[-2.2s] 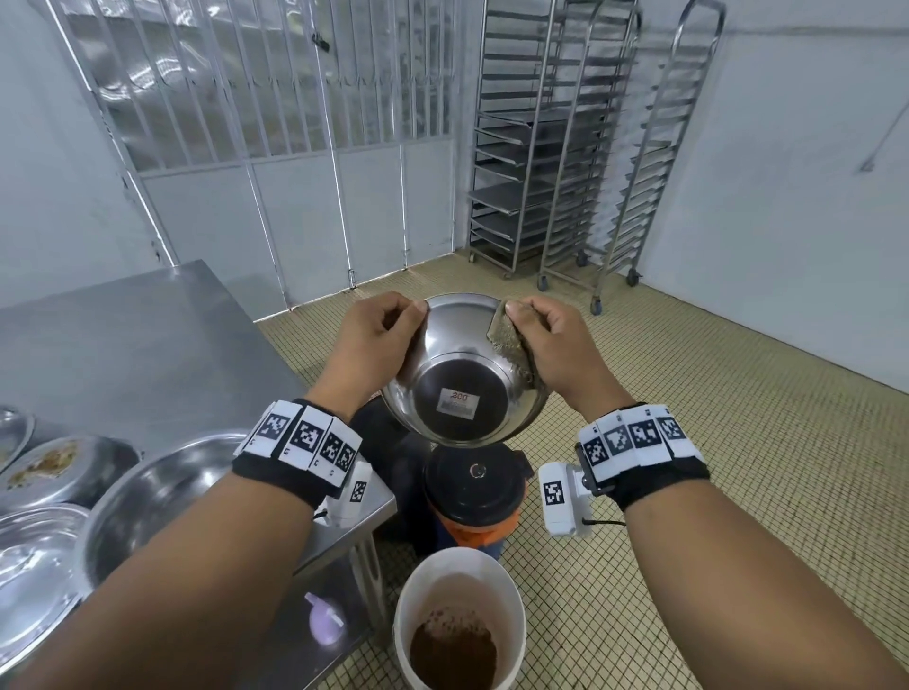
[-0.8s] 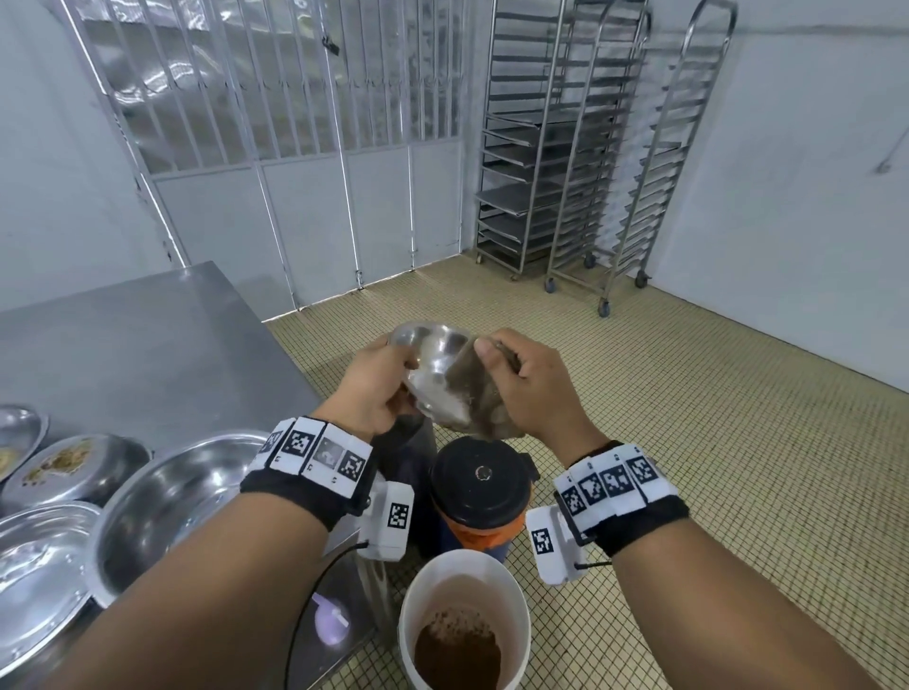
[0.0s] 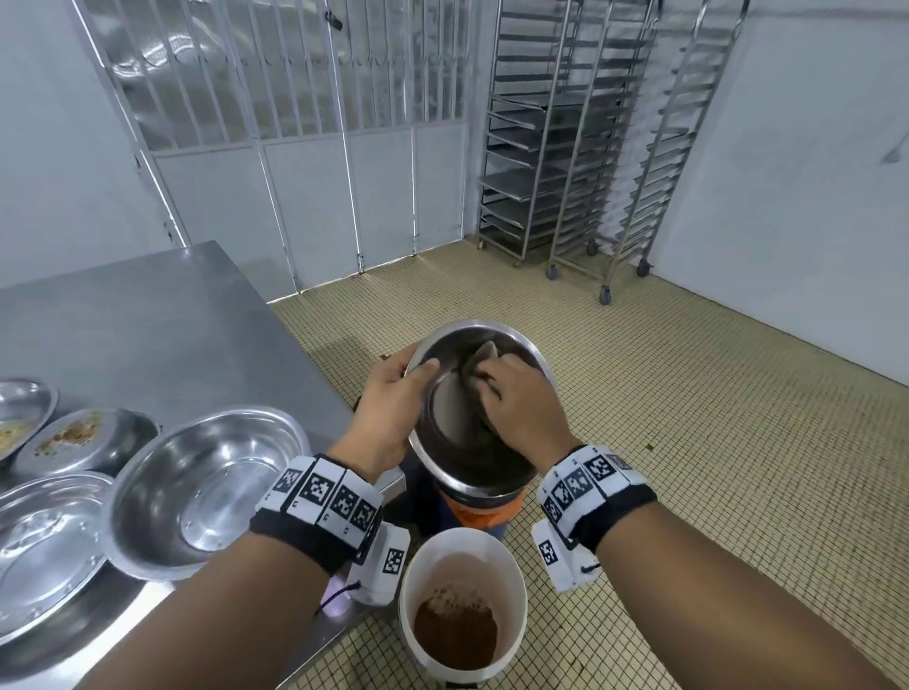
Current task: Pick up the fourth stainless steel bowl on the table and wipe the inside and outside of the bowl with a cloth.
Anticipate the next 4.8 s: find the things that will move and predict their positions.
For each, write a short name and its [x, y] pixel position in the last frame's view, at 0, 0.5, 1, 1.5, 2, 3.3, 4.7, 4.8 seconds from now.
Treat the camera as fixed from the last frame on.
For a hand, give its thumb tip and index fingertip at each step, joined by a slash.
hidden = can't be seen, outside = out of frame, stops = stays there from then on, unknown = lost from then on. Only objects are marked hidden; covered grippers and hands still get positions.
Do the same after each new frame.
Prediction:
small stainless steel bowl: [474, 408] [471, 392] [453, 381] [447, 386] [447, 403] [457, 437] [455, 427] [448, 417]
grey-brown cloth: [481, 361] [483, 369] [484, 386] [465, 436] [468, 389] [471, 370] [486, 353] [496, 357]
left hand: [433, 362]/[451, 351] [427, 347]/[445, 336] [410, 341]/[428, 328] [408, 346]/[422, 327] [406, 360]/[427, 351] [416, 381]/[436, 367] [410, 369]/[427, 360] [403, 363]/[420, 354]
right hand: [479, 377]/[474, 368] [487, 379]/[479, 349] [486, 403]/[478, 394] [480, 454]/[448, 434] [486, 391]/[455, 366] [494, 353]/[477, 352] [483, 380]/[495, 359] [481, 382]/[503, 355]

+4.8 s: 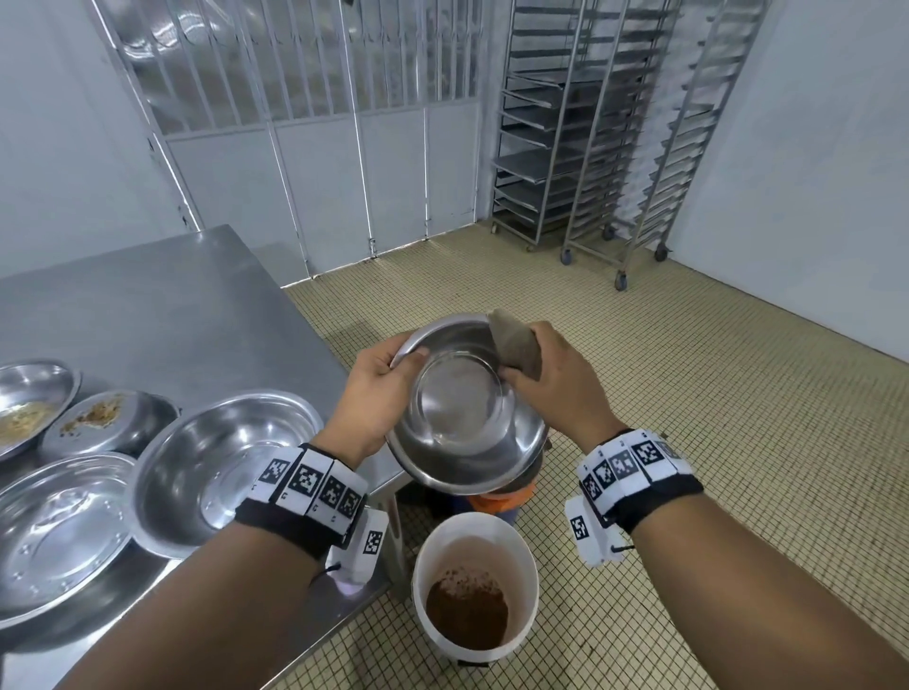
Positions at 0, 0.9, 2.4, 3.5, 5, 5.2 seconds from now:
small stainless steel bowl: [466, 404] [480, 408] [480, 386] [484, 366] [471, 339] [468, 368]
grey-brown cloth: [514, 343] [513, 349] [523, 335] [532, 316] [535, 311] [513, 311]
left hand: [420, 348]/[437, 339] [432, 350]/[448, 339] [431, 325]/[448, 316] [436, 315]/[453, 297] [420, 300]/[420, 292] [440, 306]/[454, 292]
right hand: [499, 368]/[522, 341] [504, 355]/[515, 336] [515, 347]/[535, 324] [519, 325]/[544, 290] [532, 324]/[539, 305] [517, 329]/[514, 306]

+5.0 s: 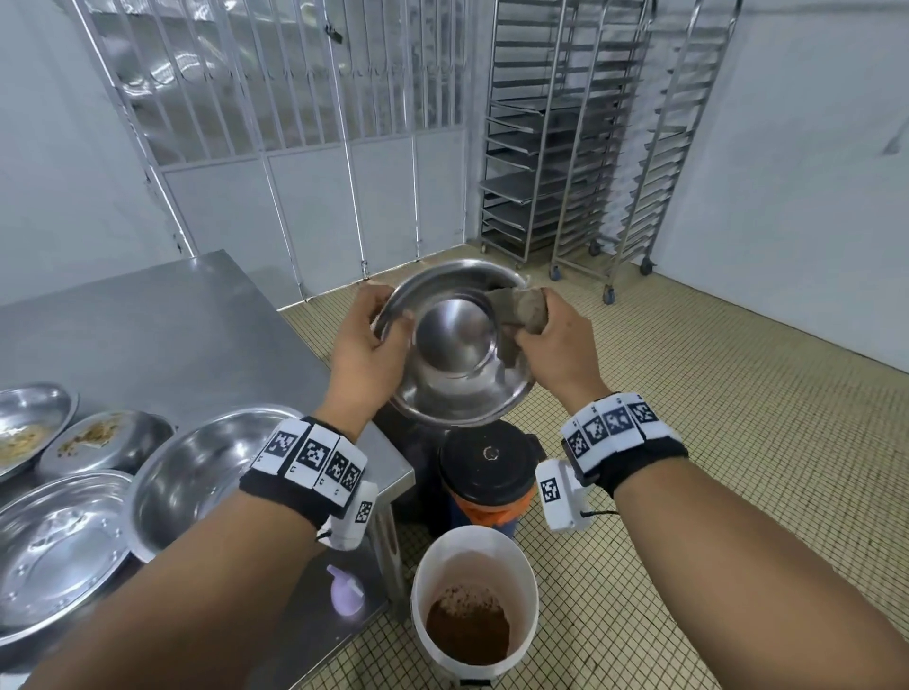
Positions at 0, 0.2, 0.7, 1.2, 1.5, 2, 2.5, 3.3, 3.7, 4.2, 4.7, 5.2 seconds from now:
small stainless steel bowl: [457, 343] [455, 371] [465, 359] [456, 364] [459, 342] [465, 357] [476, 370] [465, 365] [465, 333] [465, 383] [468, 362] [464, 357]
grey-brown cloth: [517, 316] [496, 316] [514, 314] [504, 318] [516, 334] [525, 320] [525, 324] [513, 318] [528, 316] [517, 345] [525, 325] [518, 317]
left hand: [408, 307]/[407, 299] [427, 313]/[440, 299] [416, 321]/[428, 303] [422, 312]/[433, 295] [403, 307]/[419, 293] [418, 316]/[422, 293] [432, 327]/[445, 319] [430, 314]/[443, 315] [408, 314]/[416, 309] [440, 301]/[439, 283] [424, 324]/[432, 337] [420, 324]/[427, 315]
right hand: [514, 328]/[521, 310] [501, 333]/[497, 311] [505, 328]/[527, 306] [516, 334]/[508, 311] [503, 347]/[527, 322] [520, 334]/[524, 318] [517, 339]/[532, 320] [522, 337]/[520, 320] [517, 331]/[535, 304] [527, 360]/[523, 349] [516, 339]/[527, 319] [520, 334]/[518, 314]

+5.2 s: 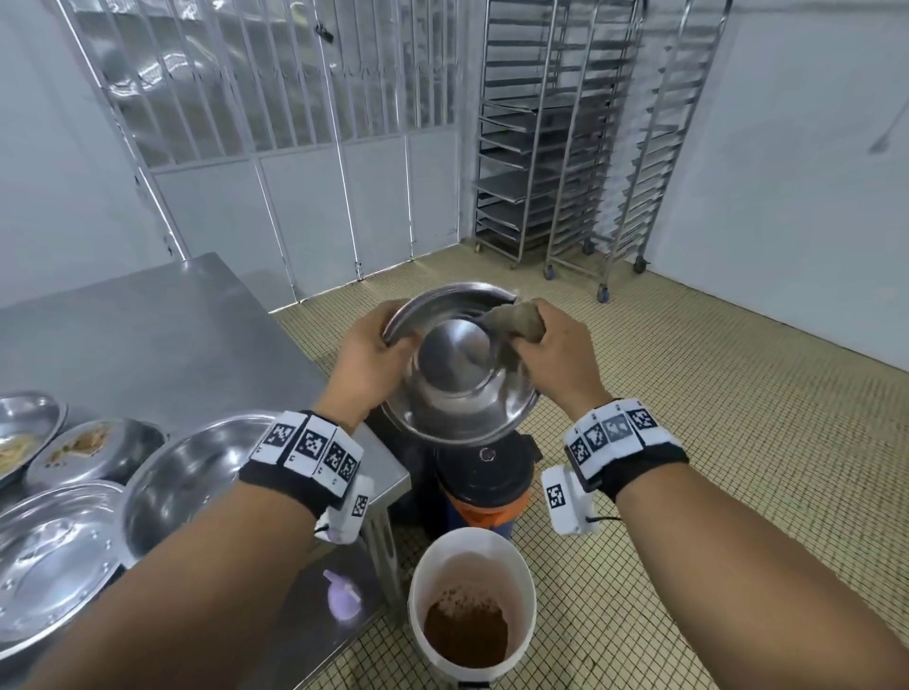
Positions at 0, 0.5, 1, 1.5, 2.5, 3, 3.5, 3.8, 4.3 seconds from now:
small stainless steel bowl: [459, 363] [460, 341] [445, 323] [452, 359] [439, 411] [435, 406] [411, 407] [370, 440] [176, 482]
grey-brown cloth: [513, 322] [525, 320] [508, 348] [513, 329] [462, 377] [454, 457] [495, 368] [426, 369] [244, 398]
left hand: [414, 329]/[421, 320] [411, 325]/[417, 314] [387, 306]/[404, 309] [405, 314]/[420, 299] [387, 372]/[397, 366] [380, 371]/[394, 365] [347, 392]/[360, 403] [304, 420]/[313, 417] [92, 499]/[94, 473]
right hand: [515, 338]/[513, 319] [516, 339]/[526, 316] [484, 361]/[514, 333] [509, 339]/[514, 326] [478, 382]/[471, 356] [459, 454]/[443, 447] [485, 368]/[488, 363] [415, 378]/[423, 380] [242, 408]/[253, 418]

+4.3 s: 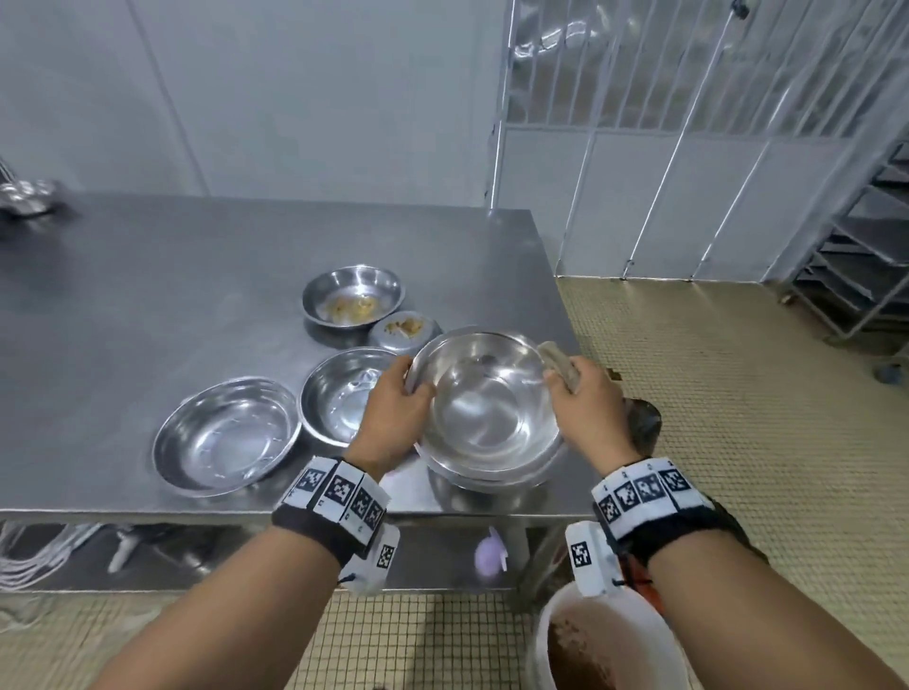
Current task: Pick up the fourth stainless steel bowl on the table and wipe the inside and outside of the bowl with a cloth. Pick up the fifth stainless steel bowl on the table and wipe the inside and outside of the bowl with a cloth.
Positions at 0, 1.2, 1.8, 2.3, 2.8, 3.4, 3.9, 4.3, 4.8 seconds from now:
small stainless steel bowl: [487, 405] [477, 300] [495, 329] [500, 323] stops
grey-brown cloth: [558, 364] [521, 277] [533, 311] [527, 279] [431, 274] [395, 280] [398, 255] [440, 254] [558, 320]
stainless steel bowl with yellow crumbs: [352, 297] [352, 297] [352, 297] [352, 297] [352, 297] [350, 295] [344, 273] [377, 269] [476, 334]
left hand: [434, 384]/[442, 365] [435, 298]/[437, 290] [457, 322]/[457, 316] [449, 314]/[445, 302] [361, 299]/[358, 303] [315, 311]/[307, 307] [298, 275]/[298, 266] [325, 253]/[330, 242] [420, 297]/[428, 286]
right hand: [552, 371]/[556, 386] [517, 280]/[519, 289] [530, 314]/[536, 320] [526, 283]/[531, 291] [428, 274]/[434, 285] [395, 281]/[397, 293] [393, 253]/[403, 265] [434, 254]/[440, 267] [552, 320]/[555, 338]

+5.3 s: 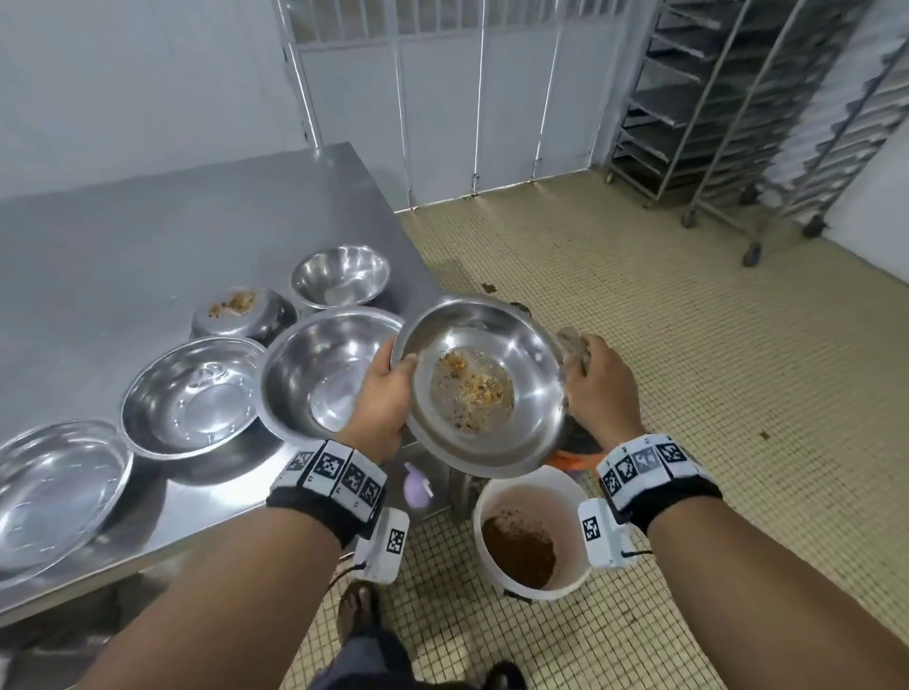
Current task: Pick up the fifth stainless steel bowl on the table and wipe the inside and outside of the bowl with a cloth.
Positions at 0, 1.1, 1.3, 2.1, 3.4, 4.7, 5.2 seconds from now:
grey-brown cloth: [572, 349] [536, 389] [540, 382] [510, 440] [551, 436] [544, 403] [563, 394]
stainless steel bowl with yellow crumbs: [480, 386] [566, 426] [560, 419] [536, 404] [546, 432] [554, 396] [560, 384]
left hand: [413, 353]/[419, 336] [511, 369]/[526, 348] [505, 365]/[524, 346] [483, 356]/[490, 342] [501, 371]/[513, 354] [504, 346]/[515, 342] [516, 331]/[526, 333]
right hand: [566, 353]/[574, 348] [548, 391]/[539, 382] [549, 370]/[543, 364] [522, 440]/[506, 432] [572, 433]/[563, 428] [556, 416]/[543, 412] [578, 403]/[568, 402]

